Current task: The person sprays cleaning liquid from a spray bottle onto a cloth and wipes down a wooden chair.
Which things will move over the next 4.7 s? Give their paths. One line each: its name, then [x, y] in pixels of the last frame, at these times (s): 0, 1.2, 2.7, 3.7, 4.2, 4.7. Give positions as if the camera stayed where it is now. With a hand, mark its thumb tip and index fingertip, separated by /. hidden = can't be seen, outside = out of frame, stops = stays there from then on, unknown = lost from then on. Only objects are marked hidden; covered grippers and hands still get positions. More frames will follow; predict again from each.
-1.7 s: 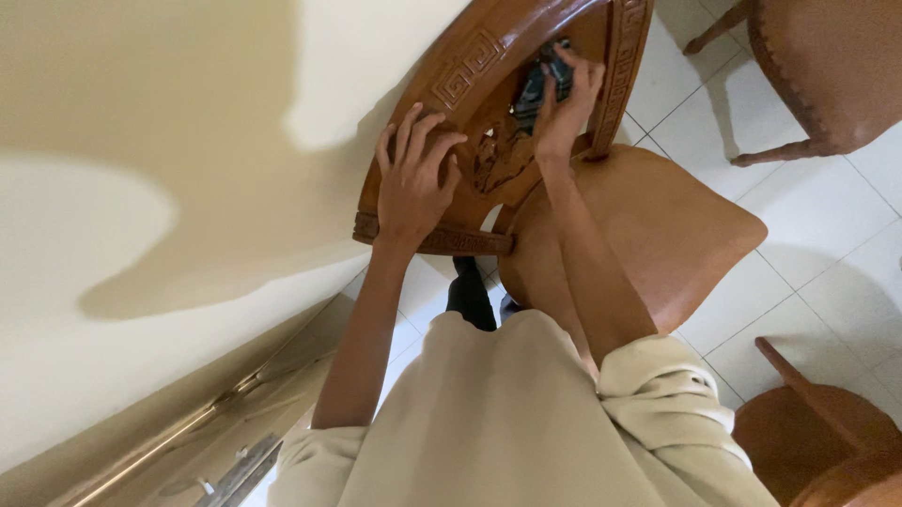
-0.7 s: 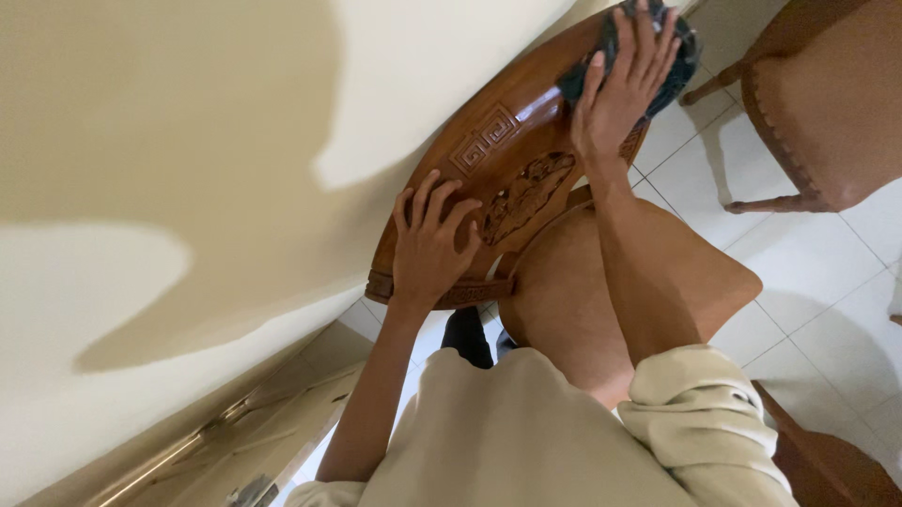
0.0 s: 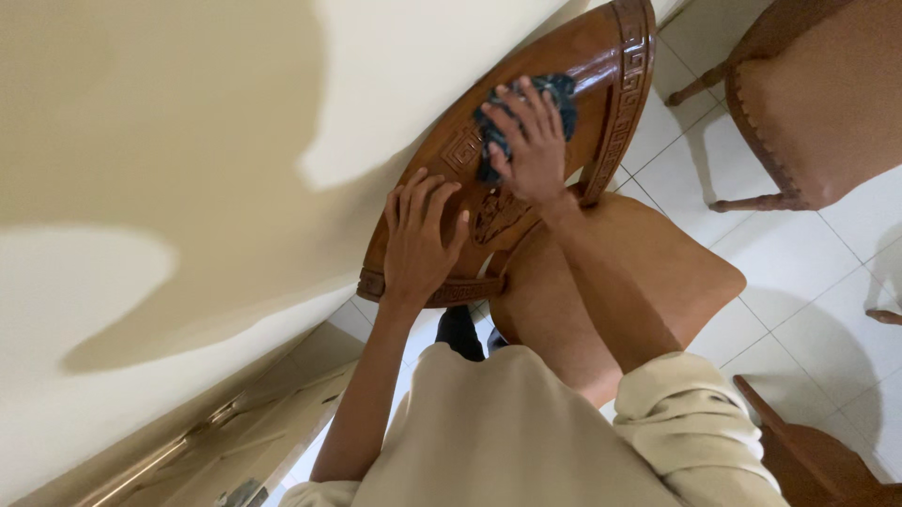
dark green plaid cloth: [524, 121] [481, 170] [461, 322] [474, 332] [499, 321] [530, 290]
left hand: [465, 215]/[454, 186] [419, 224]/[416, 194] [424, 300]/[432, 287] [454, 308]/[468, 301] [484, 326]/[503, 313] [523, 314]/[542, 294]
right hand: [492, 140]/[488, 107] [454, 167]/[455, 138] [443, 338]/[446, 306] [463, 342]/[475, 311] [508, 325]/[509, 296] [536, 293]/[531, 273]

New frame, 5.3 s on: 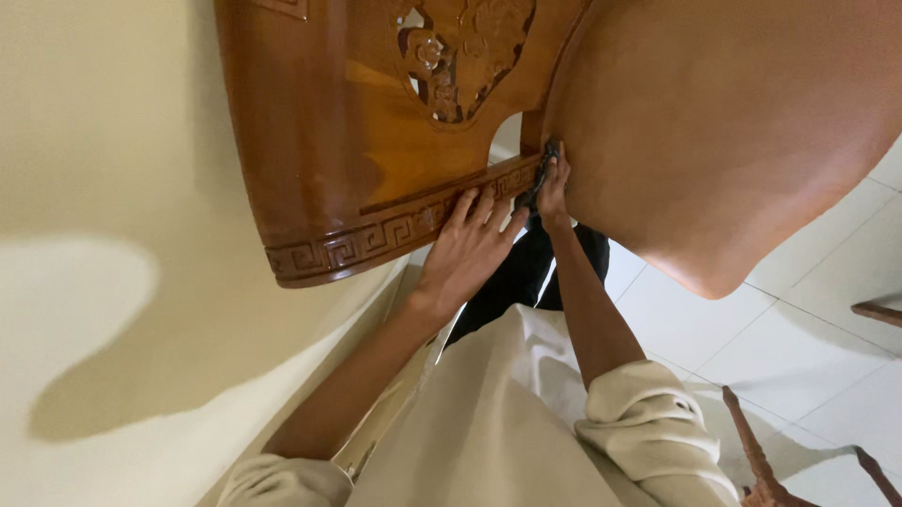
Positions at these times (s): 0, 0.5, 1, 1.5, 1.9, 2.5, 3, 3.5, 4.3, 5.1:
dark green plaid cloth: [544, 172] [532, 171] [524, 204] [459, 244] [358, 296] [218, 304] [189, 170] [186, 150] outside [214, 99]
left hand: [496, 235]/[518, 204] [499, 232]/[518, 206] [509, 275]/[540, 252] [378, 331]/[396, 328] [230, 327]/[193, 299] [150, 273]/[167, 203] [179, 207]/[196, 150] [176, 177]/[184, 119] [101, 122]/[158, 77] [105, 129]/[174, 69]
right hand: [553, 150]/[558, 133] [546, 159]/[551, 140] [520, 222]/[530, 188] [469, 243]/[477, 200] [352, 306]/[365, 240] [174, 311]/[139, 258] [139, 185]/[103, 119] [173, 185]/[128, 137] outside [178, 114]/[141, 73]

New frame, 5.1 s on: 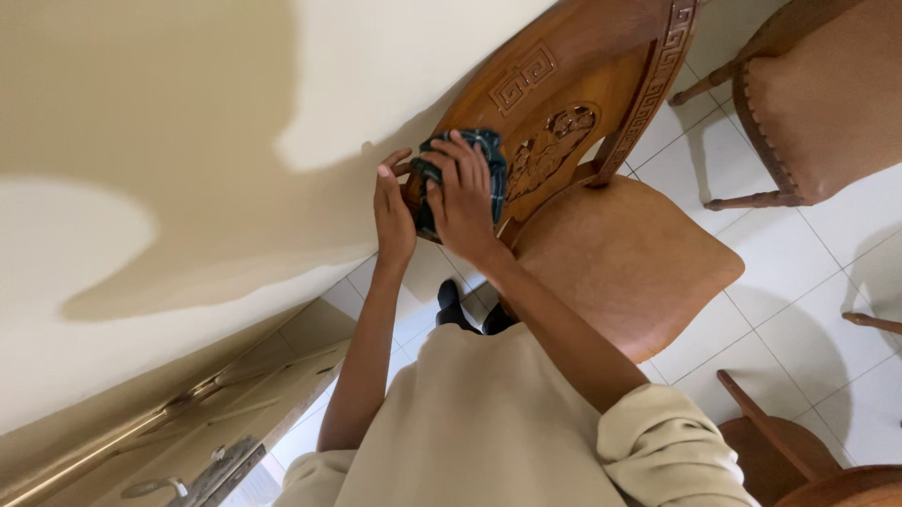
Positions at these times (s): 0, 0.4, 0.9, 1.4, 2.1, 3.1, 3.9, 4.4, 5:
dark green plaid cloth: [462, 180] [460, 216] [458, 220] [458, 221] [481, 243] [510, 239] [505, 238] [512, 242] [529, 228]
left hand: [381, 167]/[410, 151] [405, 171]/[417, 161] [427, 174]/[426, 159] [431, 179]/[439, 164] [457, 207]/[466, 191] [504, 250]/[494, 239] [503, 247]/[492, 230] [477, 227]/[470, 222] [482, 246]/[479, 209]
right hand: [434, 178]/[427, 154] [439, 217]/[437, 186] [439, 225]/[442, 192] [440, 228]/[446, 194] [496, 233]/[502, 206] [542, 207]/[506, 202] [551, 196]/[502, 198] [554, 206]/[505, 210] [575, 203]/[533, 198]

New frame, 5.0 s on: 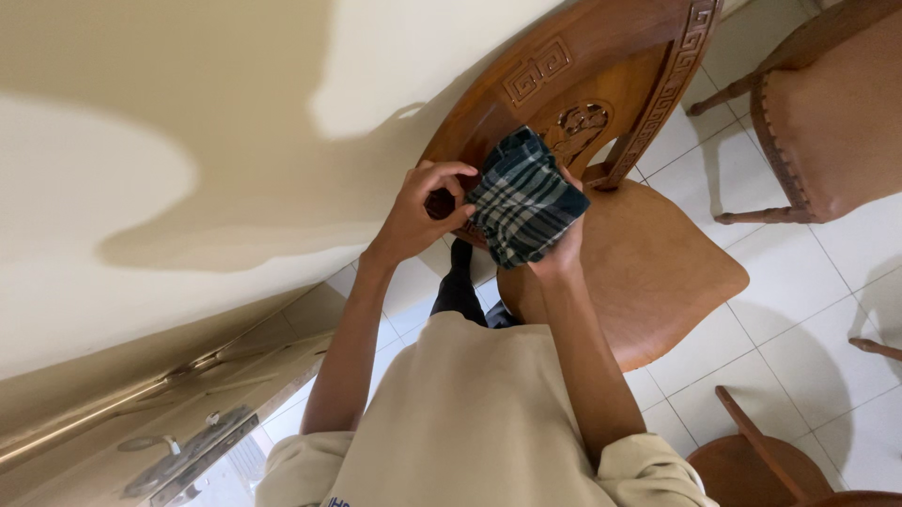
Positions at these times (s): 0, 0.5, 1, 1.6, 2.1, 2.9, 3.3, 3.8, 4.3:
dark green plaid cloth: [524, 197] [496, 209] [490, 203] [563, 166] [709, 47] [623, 100] [632, 82] [520, 148] [535, 127]
left hand: [476, 212]/[475, 173] [476, 217]/[494, 188] [492, 212]/[485, 155] [461, 177]/[467, 140] [459, 171]/[455, 134] [461, 169]/[461, 143] [455, 166]/[455, 138] [455, 162]/[455, 137] [449, 155]/[454, 137]
right hand: [573, 175]/[530, 168] [523, 197]/[495, 192] [534, 215]/[490, 187] [569, 167]/[568, 155] [675, 62]/[733, 33] [633, 112]/[644, 89] [614, 108]/[635, 61] [514, 168]/[508, 133] [510, 159]/[516, 107]

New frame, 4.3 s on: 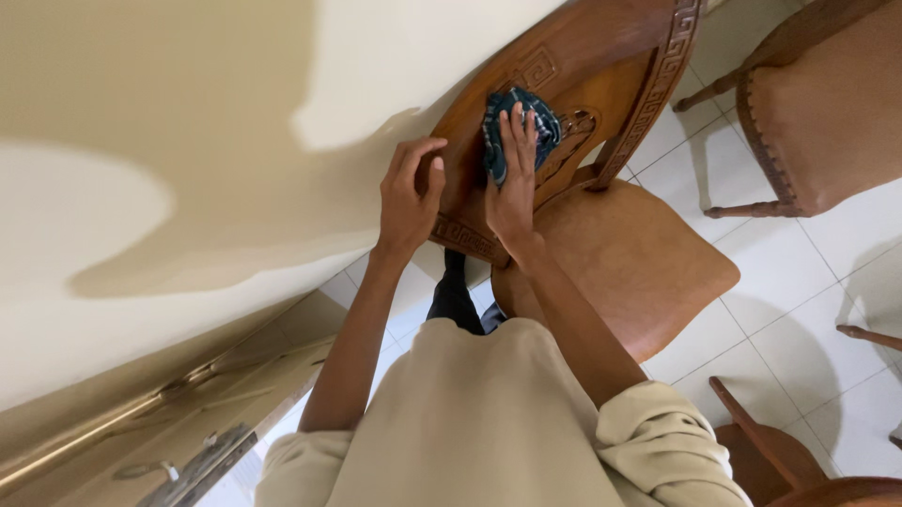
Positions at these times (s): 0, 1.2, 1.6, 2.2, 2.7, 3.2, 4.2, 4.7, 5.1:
dark green plaid cloth: [519, 132] [484, 121] [452, 175] [540, 73] [643, 28] [564, 88] [500, 174] [543, 135] [512, 173]
left hand: [436, 161]/[440, 143] [381, 149]/[411, 131] [394, 149]/[422, 134] [449, 170]/[446, 131] [438, 161]/[445, 143] [435, 156]/[443, 140] [449, 177]/[448, 148] [462, 192]/[464, 160] [461, 187]/[462, 164]
right hand: [497, 165]/[500, 114] [464, 137]/[448, 111] [423, 210]/[414, 183] [499, 105]/[504, 58] [584, 52]/[618, 2] [533, 101]/[562, 64] [470, 193]/[496, 157] [521, 136]/[557, 110] [486, 183]/[514, 150]

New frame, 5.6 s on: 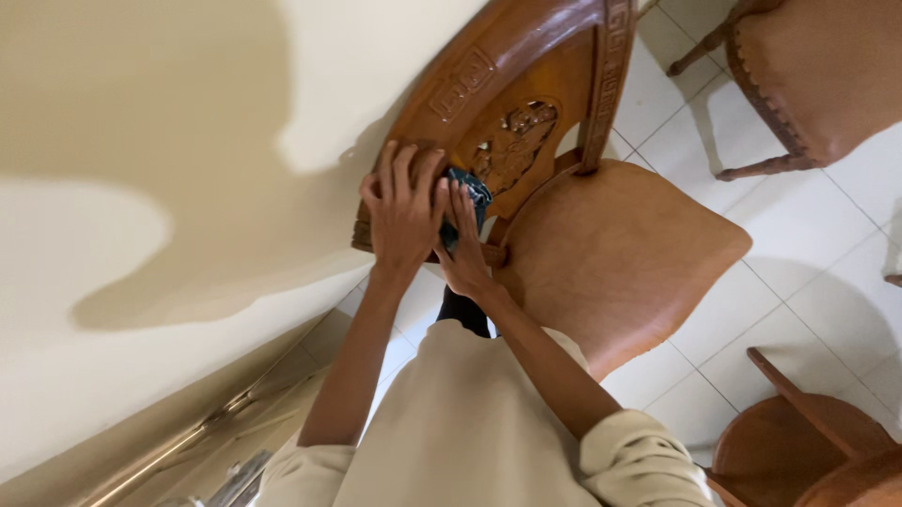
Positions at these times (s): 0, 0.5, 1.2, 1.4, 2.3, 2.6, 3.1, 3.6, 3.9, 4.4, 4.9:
dark green plaid cloth: [465, 203] [499, 141] [577, 99] [576, 96] [577, 123] [577, 136] [569, 151] [529, 155] [519, 159] [514, 161] [515, 170]
left hand: [443, 184]/[435, 155] [460, 177]/[464, 152] [500, 177]/[502, 154] [504, 176]/[505, 153] [504, 175]/[507, 158] [496, 167]/[503, 153] [492, 166]/[500, 155] [490, 163]/[496, 151] [490, 163]/[496, 150] [488, 166]/[492, 152] [489, 169]/[494, 158]
right hand: [429, 235]/[447, 189] [466, 156]/[494, 120] [544, 94]/[588, 69] [548, 98]/[591, 74] [550, 122]/[590, 105] [556, 129]/[592, 118] [565, 136]/[594, 133] [516, 149]/[557, 132] [494, 162]/[529, 138] [487, 169]/[515, 141] [505, 169]/[528, 150]

